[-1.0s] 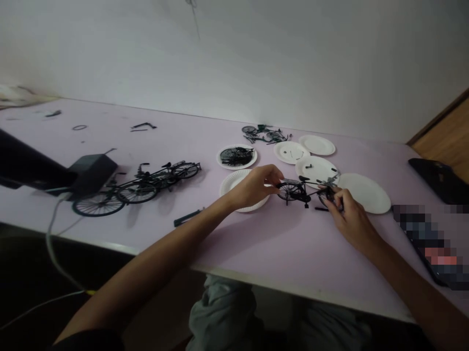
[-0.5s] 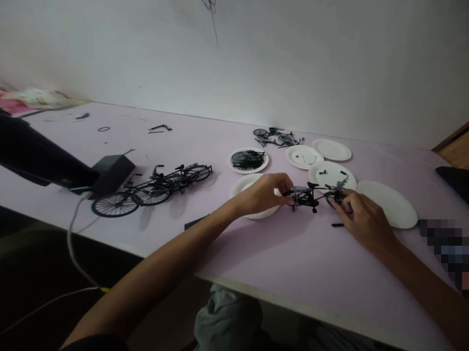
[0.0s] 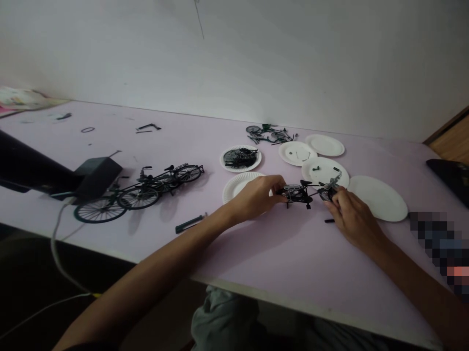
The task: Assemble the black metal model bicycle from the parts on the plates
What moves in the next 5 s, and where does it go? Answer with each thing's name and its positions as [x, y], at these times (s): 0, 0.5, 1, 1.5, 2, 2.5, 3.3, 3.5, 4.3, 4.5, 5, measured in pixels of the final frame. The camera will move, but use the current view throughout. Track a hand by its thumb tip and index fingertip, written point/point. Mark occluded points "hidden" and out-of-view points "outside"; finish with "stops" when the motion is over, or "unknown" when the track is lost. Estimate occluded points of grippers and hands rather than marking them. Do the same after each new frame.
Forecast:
black metal model bicycle: [309, 192] [308, 194] [310, 195] [310, 195] [310, 193] [312, 198] [317, 205] [317, 204] [317, 210] [317, 211] [319, 220]
left hand: [285, 198]/[283, 193] [295, 194]/[290, 190] [278, 165]/[277, 165] [291, 182]/[292, 177] [295, 196]/[297, 186] [303, 208]/[303, 193] [308, 217]/[309, 200] [308, 219]/[309, 200] [292, 209]/[304, 208] [297, 220]/[304, 216] [307, 223]/[310, 223]
right hand: [327, 202]/[335, 209] [327, 202]/[336, 208] [339, 201]/[349, 212] [351, 199]/[370, 214] [345, 195]/[364, 206] [343, 189]/[369, 199] [341, 204]/[362, 204] [337, 202]/[361, 205] [332, 200]/[356, 207] [330, 203]/[354, 211] [327, 205]/[340, 211]

